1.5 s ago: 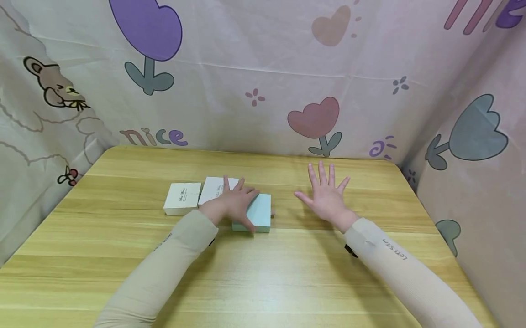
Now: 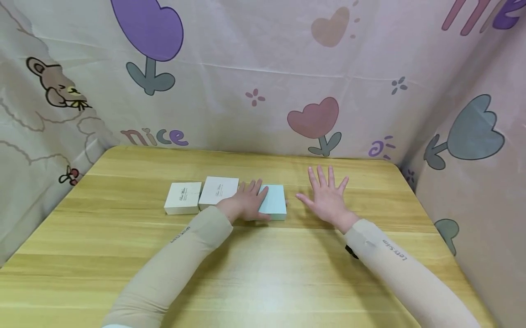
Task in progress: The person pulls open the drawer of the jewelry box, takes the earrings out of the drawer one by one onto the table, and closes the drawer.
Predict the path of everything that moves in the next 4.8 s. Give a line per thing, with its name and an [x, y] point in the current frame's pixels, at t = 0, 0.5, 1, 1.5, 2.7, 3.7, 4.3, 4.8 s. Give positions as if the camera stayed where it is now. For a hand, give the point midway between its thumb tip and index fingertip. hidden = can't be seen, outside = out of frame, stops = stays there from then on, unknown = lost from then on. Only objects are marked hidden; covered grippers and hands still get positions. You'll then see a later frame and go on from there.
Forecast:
right hand: [299, 182] [294, 186] [286, 195] [285, 196] [305, 200] [309, 189] [293, 194] [293, 194]

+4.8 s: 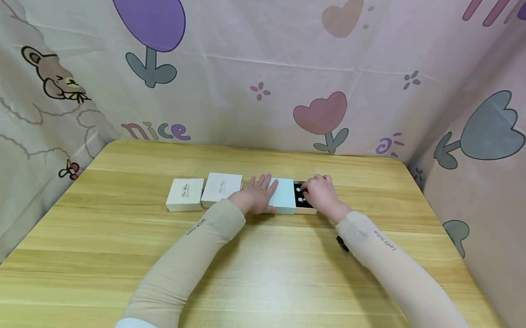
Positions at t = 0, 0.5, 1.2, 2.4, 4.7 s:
white dangling earring: [300, 190] [300, 188] [318, 178] [331, 188] [333, 192]
right hand: [298, 192] [300, 190] [316, 176] [329, 189] [296, 201]

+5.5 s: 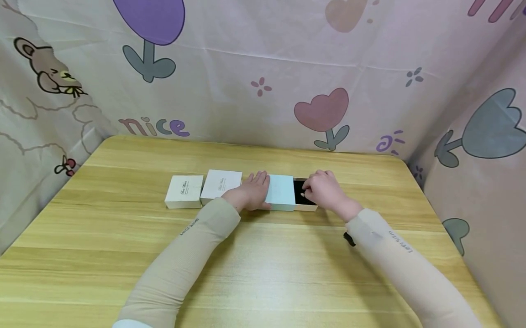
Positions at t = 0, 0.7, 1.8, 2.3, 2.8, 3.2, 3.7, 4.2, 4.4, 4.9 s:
white dangling earring: [303, 193] [322, 183] [340, 195] [342, 196] [344, 196] [345, 197] hidden hidden hidden hidden
right hand: [302, 191] [321, 182] [339, 193] [341, 195] [344, 195] [343, 190] [317, 183] [304, 192] [304, 193] [299, 193]

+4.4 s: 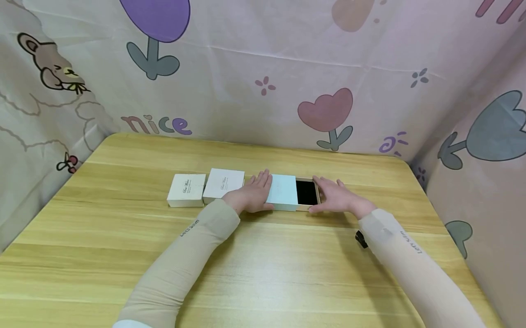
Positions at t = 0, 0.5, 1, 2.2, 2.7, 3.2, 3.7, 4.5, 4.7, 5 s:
light blue jewelry box: [282, 192] [282, 192] [282, 192] [282, 192] [282, 191] [282, 191] [282, 191] [282, 186] [283, 183] [282, 179]
right hand: [307, 193] [302, 193] [297, 193] stops

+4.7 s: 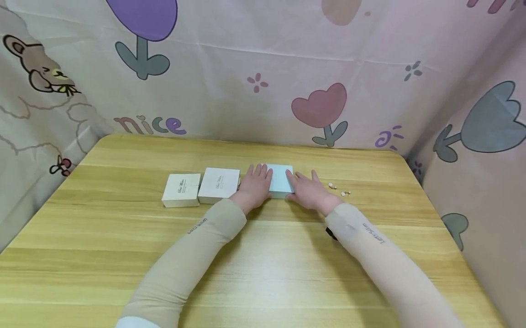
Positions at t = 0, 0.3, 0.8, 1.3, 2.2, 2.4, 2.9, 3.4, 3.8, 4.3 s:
light blue jewelry box: [278, 180] [277, 177] [276, 176] [275, 169] stops
white jewelry box: [219, 185] [219, 185] [219, 185] [219, 185] [219, 185] [221, 187] [225, 190] [240, 197] [253, 199] [263, 200]
left hand: [267, 183] [264, 178] [260, 178] [260, 171] [242, 178] [222, 185] [224, 189] [241, 197] [254, 199] [260, 202]
right hand: [281, 184] [280, 181] [281, 182] [280, 174] [279, 172] [280, 173] [293, 176] unknown

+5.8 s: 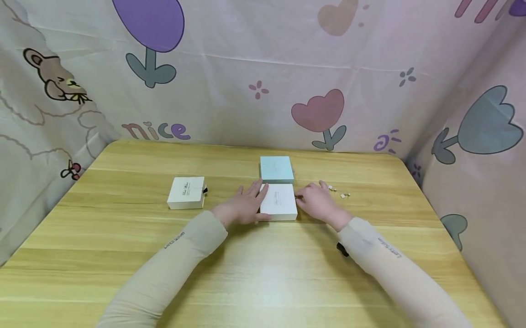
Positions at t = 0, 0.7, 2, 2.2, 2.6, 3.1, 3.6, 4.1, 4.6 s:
pearl stud earring: hidden hidden [299, 194] [299, 194] [299, 194] [299, 192] [308, 184] [340, 184] [342, 189]
right hand: [290, 200] [295, 203] [310, 202] [311, 202] [301, 190] [297, 196] [305, 184] [337, 183] [340, 189]

